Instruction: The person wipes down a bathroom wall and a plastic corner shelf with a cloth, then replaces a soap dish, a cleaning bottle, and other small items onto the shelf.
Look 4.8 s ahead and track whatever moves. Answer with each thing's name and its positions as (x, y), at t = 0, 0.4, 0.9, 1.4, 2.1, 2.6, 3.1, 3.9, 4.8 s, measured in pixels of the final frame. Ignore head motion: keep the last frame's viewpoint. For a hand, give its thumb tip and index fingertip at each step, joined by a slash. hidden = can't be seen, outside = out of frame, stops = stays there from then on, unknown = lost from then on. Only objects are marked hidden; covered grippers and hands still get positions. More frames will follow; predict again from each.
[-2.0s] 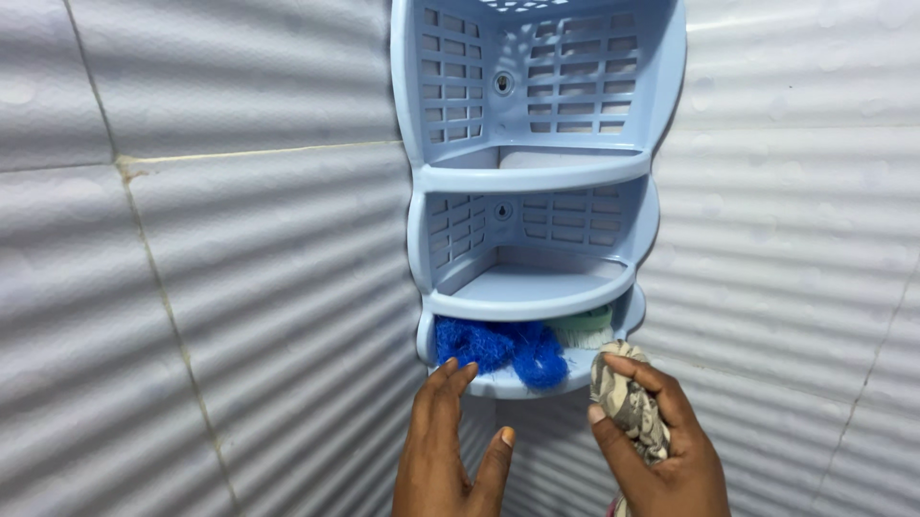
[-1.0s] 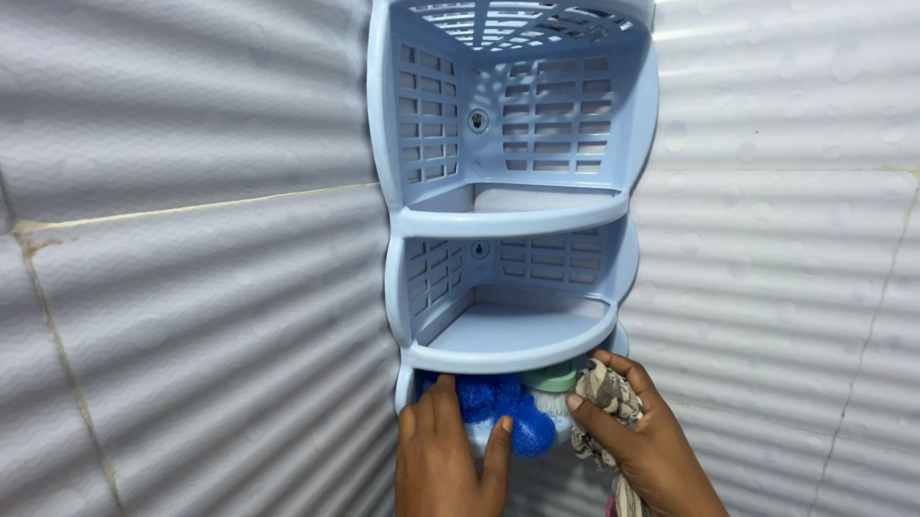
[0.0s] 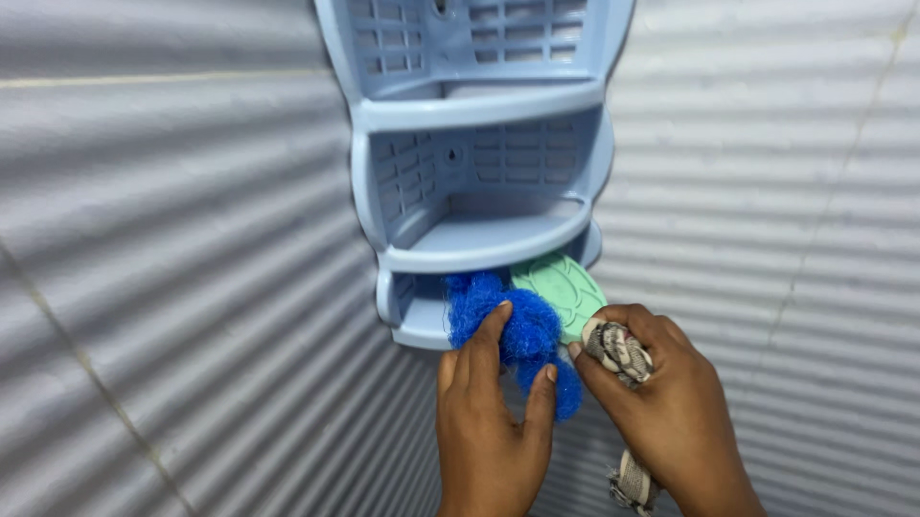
patterned grey and cream cloth: (620, 356) (697, 500) outside outside outside outside outside outside outside
blue mesh scrubber: (510, 327) (552, 422) outside outside outside outside outside outside hidden
green oval scrub brush: (561, 292) (612, 379) outside outside outside outside outside outside hidden
left hand: (547, 374)/(499, 307) (592, 482)/(557, 400) outside outside outside outside outside outside outside
right hand: (572, 350)/(597, 317) (635, 481)/(663, 448) outside outside outside outside outside outside outside

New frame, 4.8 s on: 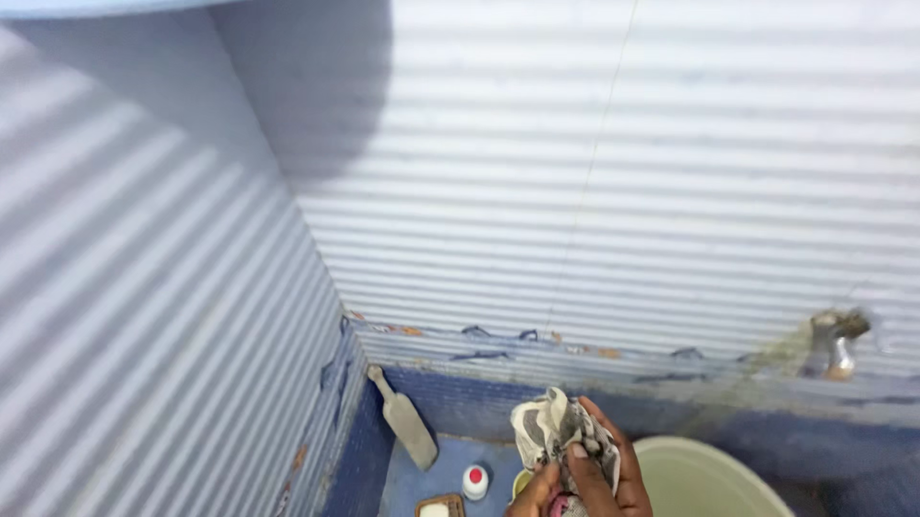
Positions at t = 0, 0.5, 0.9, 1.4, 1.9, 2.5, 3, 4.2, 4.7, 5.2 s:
patterned grey and cream cloth: (561, 438) (550, 280) hidden hidden hidden hidden hidden hidden hidden hidden
left hand: (566, 480)/(557, 453) (529, 366)/(522, 325) unknown
right hand: (576, 443)/(584, 405) (570, 299)/(575, 232) unknown

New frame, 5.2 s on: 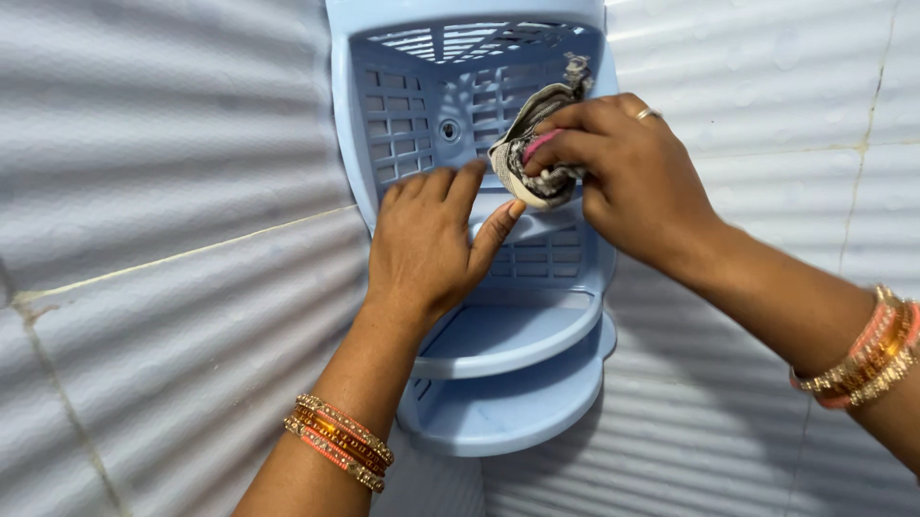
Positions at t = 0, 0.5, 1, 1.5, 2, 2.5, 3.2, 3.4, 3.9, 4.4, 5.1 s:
patterned grey and cream cloth: (535, 151) (524, 304) (591, 355) (582, 364) (568, 321) (583, 367) (550, 321) (578, 298) (558, 389) (503, 397) (557, 436)
left hand: (516, 205)/(474, 168) (495, 329)/(494, 290) (524, 323)/(481, 301) (530, 328)/(481, 289) (537, 335)/(484, 301) (542, 344)/(484, 296) (540, 347)/(490, 300) (520, 347)/(497, 300) (491, 420)/(485, 392) (496, 413)/(468, 364) (511, 414)/(468, 368)
right hand: (582, 173)/(539, 165) (553, 308)/(515, 295) (507, 337)/(499, 328) (513, 356)/(500, 360) (591, 328)/(548, 337) (501, 342)/(501, 349) (571, 323)/(546, 304) (596, 321)/(567, 278) (575, 421)/(556, 384) (489, 415)/(489, 402) (476, 378)/(476, 362)

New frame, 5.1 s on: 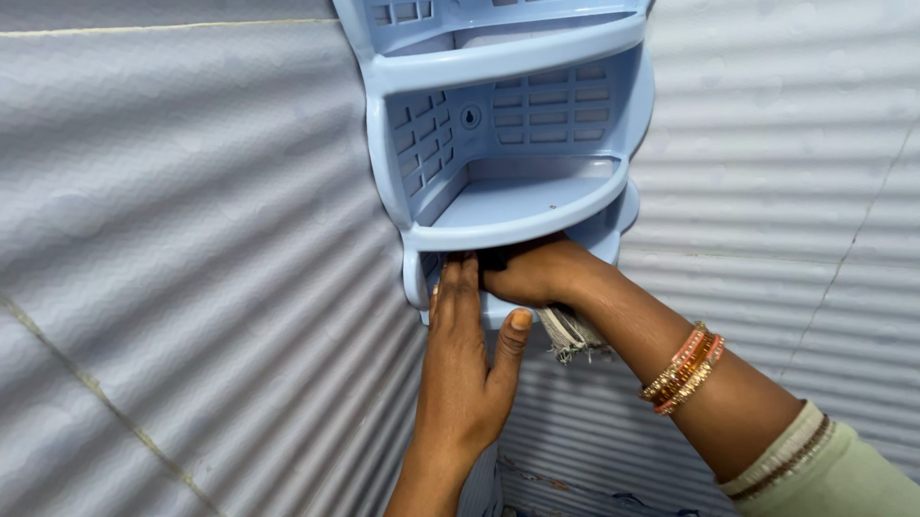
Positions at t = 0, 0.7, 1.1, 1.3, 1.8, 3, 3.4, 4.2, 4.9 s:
patterned grey and cream cloth: (569, 330) (560, 377) (538, 285) (591, 255) (506, 298) (497, 354) (471, 322) (548, 302) (431, 318)
left hand: (525, 314)/(464, 261) (530, 321)/(459, 267) (533, 314)/(481, 282) (537, 311)/(484, 282) (514, 333)/(462, 270) (502, 343)/(469, 311) (437, 354)/(408, 300) (539, 348)/(538, 314) (417, 369)/(394, 327)
right hand: (473, 273)/(470, 254) (479, 320)/(464, 307) (568, 300)/(543, 284) (614, 274)/(597, 257) (524, 357)/(510, 325) (553, 395)/(542, 360) (514, 348)/(524, 281) (575, 344)/(559, 280) (443, 368)/(438, 291)

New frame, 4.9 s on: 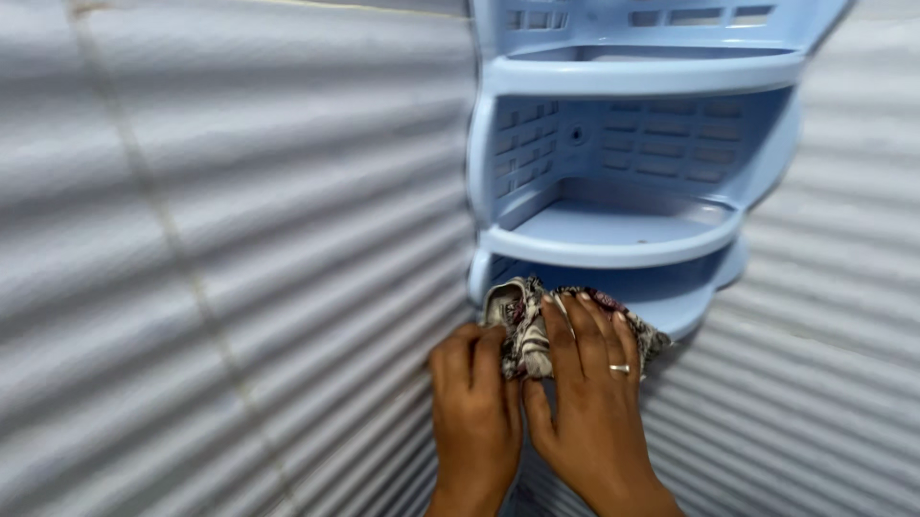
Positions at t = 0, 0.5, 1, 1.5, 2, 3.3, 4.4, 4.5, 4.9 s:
patterned grey and cream cloth: (535, 327) (532, 336) (691, 330) (649, 328) (545, 313) (645, 256) (517, 212) (501, 195) (526, 230)
left hand: (507, 374)/(496, 326) (528, 394)/(502, 348) (686, 413)/(668, 343) (620, 413)/(621, 333) (529, 407)/(506, 345) (545, 325)/(552, 246) (499, 321)/(465, 239) (494, 320)/(447, 237) (489, 323)/(447, 237)
right hand: (535, 381)/(552, 304) (554, 386)/(530, 322) (697, 388)/(701, 318) (626, 393)/(664, 314) (539, 370)/(532, 309) (619, 290)/(636, 227) (521, 228)/(513, 182) (503, 210)/(496, 161) (530, 222)/(537, 199)

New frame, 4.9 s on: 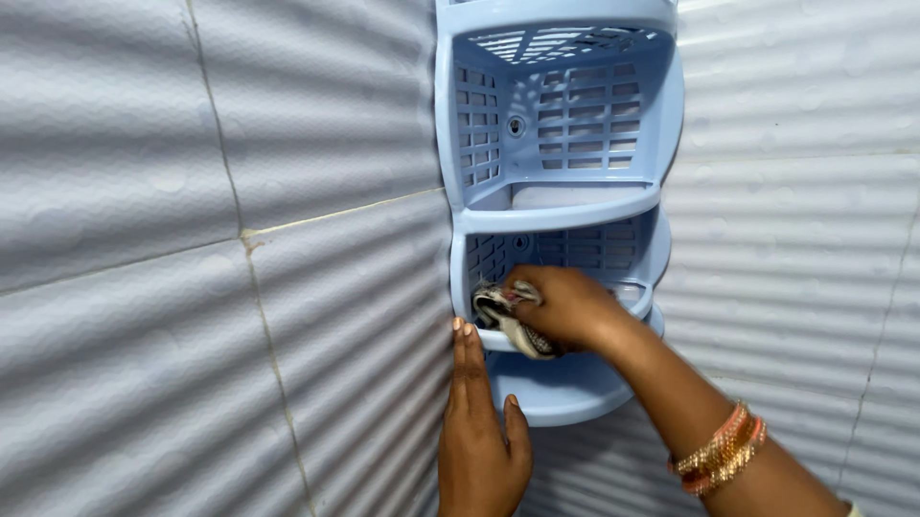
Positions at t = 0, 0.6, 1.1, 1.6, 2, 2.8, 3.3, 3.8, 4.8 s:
patterned grey and cream cloth: (510, 314) (510, 310) (540, 290) (551, 292) (545, 275) (537, 283) (574, 287) (639, 189) (600, 237)
left hand: (505, 398)/(462, 330) (513, 402)/(468, 334) (542, 377)/(518, 329) (548, 275)/(530, 279) (558, 291)/(538, 296) (551, 290)/(535, 307) (550, 289)/(543, 296) (556, 293)/(571, 248) (559, 276)/(529, 208)
right hand: (515, 308)/(512, 288) (513, 330)/(506, 305) (548, 296)/(547, 276) (537, 305)/(535, 299) (551, 296)/(548, 291) (534, 305)/(535, 304) (587, 307)/(557, 282) (655, 217)/(649, 184) (525, 230)/(515, 213)

